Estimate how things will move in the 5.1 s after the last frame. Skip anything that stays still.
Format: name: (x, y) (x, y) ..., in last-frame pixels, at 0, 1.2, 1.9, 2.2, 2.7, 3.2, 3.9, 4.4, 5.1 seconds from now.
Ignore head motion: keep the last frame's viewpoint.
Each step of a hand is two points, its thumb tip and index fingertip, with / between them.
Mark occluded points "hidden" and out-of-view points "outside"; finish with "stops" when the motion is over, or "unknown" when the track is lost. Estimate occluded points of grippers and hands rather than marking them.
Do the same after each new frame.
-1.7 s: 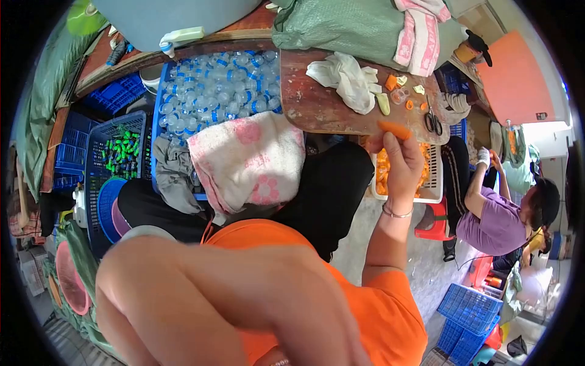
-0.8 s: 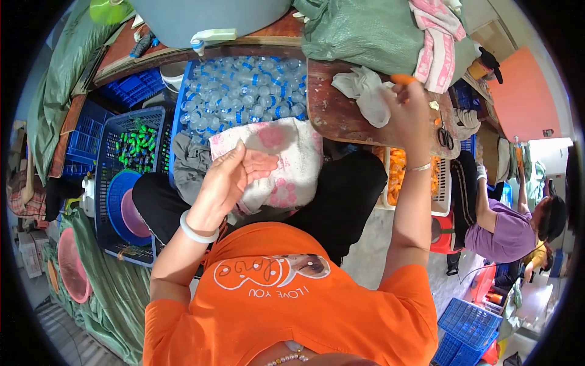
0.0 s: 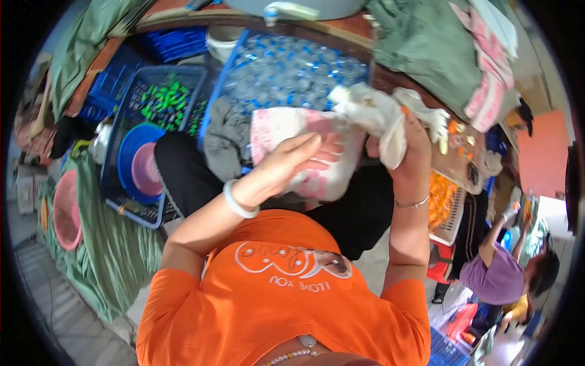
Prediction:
white latex glove: (377, 119) (284, 137) (288, 141) (292, 144) (301, 133) (308, 142) (299, 125) (278, 124) (290, 138)
left hand: (320, 139)/(336, 142) (259, 131)/(255, 125) (271, 124)/(283, 125) (282, 131)/(291, 137) (289, 126)/(292, 132) (295, 123)/(312, 136) (289, 124)/(302, 125) (241, 105)/(230, 121) (282, 133)/(279, 120)
right hand: (405, 108)/(394, 98) (302, 133)/(303, 128) (306, 134)/(306, 128) (313, 130)/(304, 123) (317, 128)/(302, 124) (324, 122)/(313, 115) (330, 117)/(326, 111) (312, 122)/(312, 118) (305, 124)/(304, 117)

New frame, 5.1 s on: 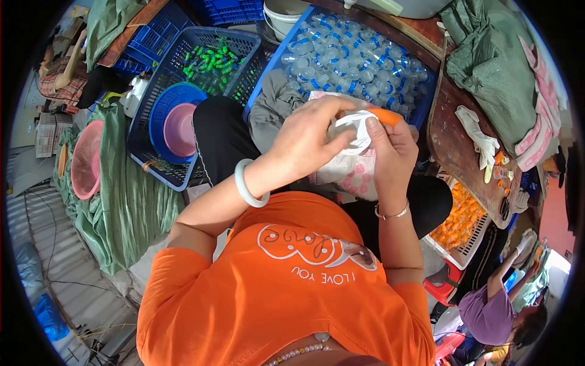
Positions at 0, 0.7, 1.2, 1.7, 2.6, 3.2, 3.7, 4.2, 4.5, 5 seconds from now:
white latex glove: (354, 131) (356, 157) (351, 179) (381, 138) (379, 132) (374, 148) (364, 152) (360, 152) (371, 152) (356, 157)
small cream latex finger cot: (510, 175) (510, 175) (510, 175) (510, 175) (510, 175) (510, 175) (510, 175) (510, 175) (491, 171) (433, 164)
left hand: (347, 124)/(346, 110) (334, 147)/(335, 137) (331, 197)/(341, 179) (352, 179)/(367, 173) (328, 131)/(353, 140) (313, 143)/(324, 145) (323, 144)/(327, 133) (305, 153)/(316, 134) (318, 151)/(331, 134) (392, 158)/(399, 152)
right hand: (371, 121)/(371, 113) (378, 163)/(384, 163) (370, 211)/(388, 197) (452, 149)/(442, 145) (329, 148)/(326, 145) (343, 156)/(351, 153) (350, 164)/(355, 157) (514, 193)/(516, 190) (511, 177)/(515, 176) (450, 168)/(441, 154)

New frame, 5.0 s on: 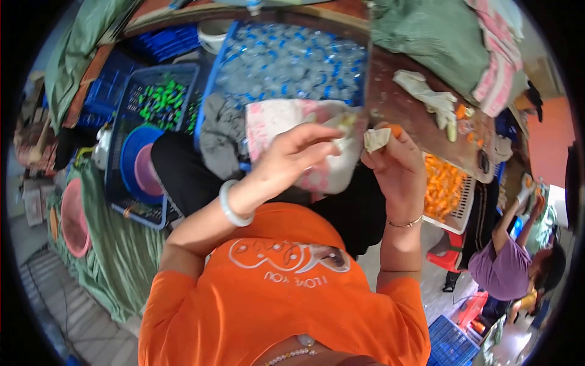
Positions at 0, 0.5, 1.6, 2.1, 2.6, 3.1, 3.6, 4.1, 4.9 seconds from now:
small cream latex finger cot: (376, 139) (306, 139) (299, 139) (298, 145) (301, 154) (303, 146) (300, 145) (292, 142) (333, 139)
left hand: (328, 148)/(337, 138) (291, 144)/(293, 139) (288, 148)/(288, 144) (280, 145)/(283, 146) (286, 141)/(295, 149) (289, 146)/(294, 147) (291, 151)/(289, 146) (282, 145)/(281, 132) (263, 137)/(263, 131)
right hand: (394, 138)/(381, 127) (316, 136)/(314, 126) (299, 147)/(301, 140) (304, 148)/(306, 144) (304, 145)/(305, 139) (305, 151)/(309, 139) (304, 152)/(310, 147) (301, 158)/(305, 146) (337, 137)/(336, 133)

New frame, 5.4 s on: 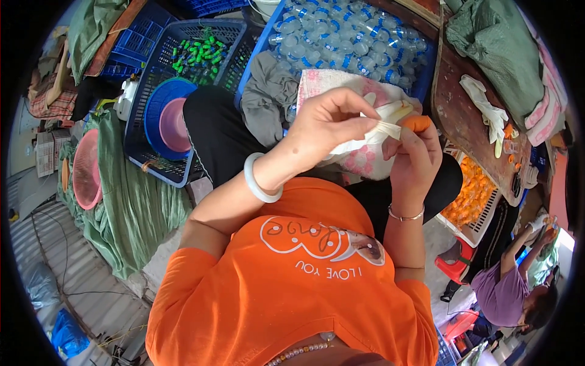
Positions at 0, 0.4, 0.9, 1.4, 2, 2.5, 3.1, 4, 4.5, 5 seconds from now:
small cream latex finger cot: (388, 130) (393, 127) (514, 161) (520, 145) (514, 160) stops
small cream latex finger cot: (515, 134) (515, 134) (515, 134) (515, 134) (510, 184) (448, 208) (446, 182) (443, 166) (409, 140) (378, 123)
left hand: (369, 126)/(373, 114) (385, 121)/(386, 112) (346, 120)/(343, 119) (349, 134)/(345, 132) (304, 65)/(305, 60) (329, 46)/(330, 42) (381, 117)/(405, 119) (290, 64)/(293, 59) (403, 140)/(406, 135) (383, 126)/(386, 125)
right hand: (408, 127)/(405, 124) (416, 131)/(409, 127) (513, 174)/(512, 174) (526, 146)/(528, 146) (508, 187)/(509, 187) (446, 213)/(451, 214) (446, 192)/(450, 192) (447, 170)/(447, 166) (421, 144)/(419, 142) (414, 140)/(421, 136)

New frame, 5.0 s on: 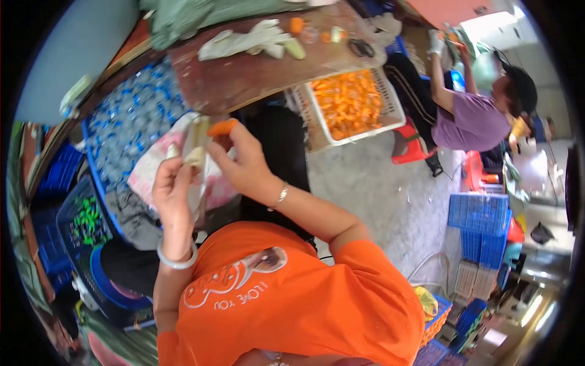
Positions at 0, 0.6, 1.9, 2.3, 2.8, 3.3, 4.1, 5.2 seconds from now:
small cream latex finger cot: (195, 157) (209, 162) (203, 172) (206, 167) (195, 178) (167, 181) (182, 173) (190, 169)
left hand: (187, 164)/(189, 160) (202, 168)/(202, 164) (193, 169)/(190, 177) (194, 165)/(188, 173) (182, 179)/(175, 183) (155, 182)/(152, 175) (176, 173)/(167, 164) (182, 177)/(184, 168)
right hand: (210, 148)/(213, 138) (220, 162)/(223, 156) (214, 174)/(220, 167) (210, 171)/(216, 163) unknown

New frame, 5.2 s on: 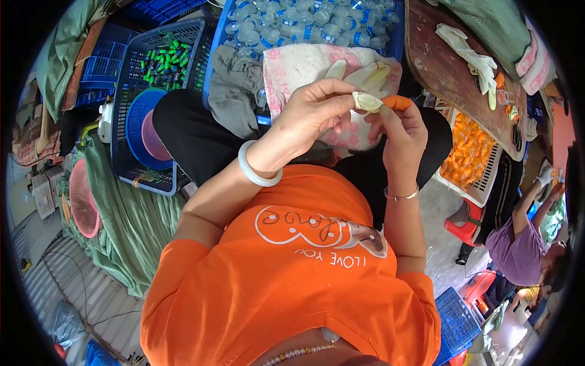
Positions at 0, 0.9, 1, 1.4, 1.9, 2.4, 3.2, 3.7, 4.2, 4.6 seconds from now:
small cream latex finger cot: (367, 102) (360, 99) (357, 99) (352, 100) (346, 102) (352, 106) (343, 106) (356, 97) (348, 98) (341, 100)
left hand: (350, 100)/(357, 94) (345, 100)/(350, 94) (344, 98)/(347, 94) (345, 104)/(344, 101) (343, 104)/(341, 103) (344, 106)/(344, 106) (342, 103)/(336, 100) (354, 97)/(358, 80) (332, 109)/(350, 97) (353, 106)/(364, 86)
right hand: (383, 107)/(380, 101) (378, 102)/(377, 95) (377, 100)/(378, 94) (354, 110)/(361, 103) (361, 108)/(366, 104) (358, 108)/(362, 105) (346, 111)/(353, 108) (348, 117)/(353, 114) (340, 112)/(349, 110) (336, 122)/(344, 118)

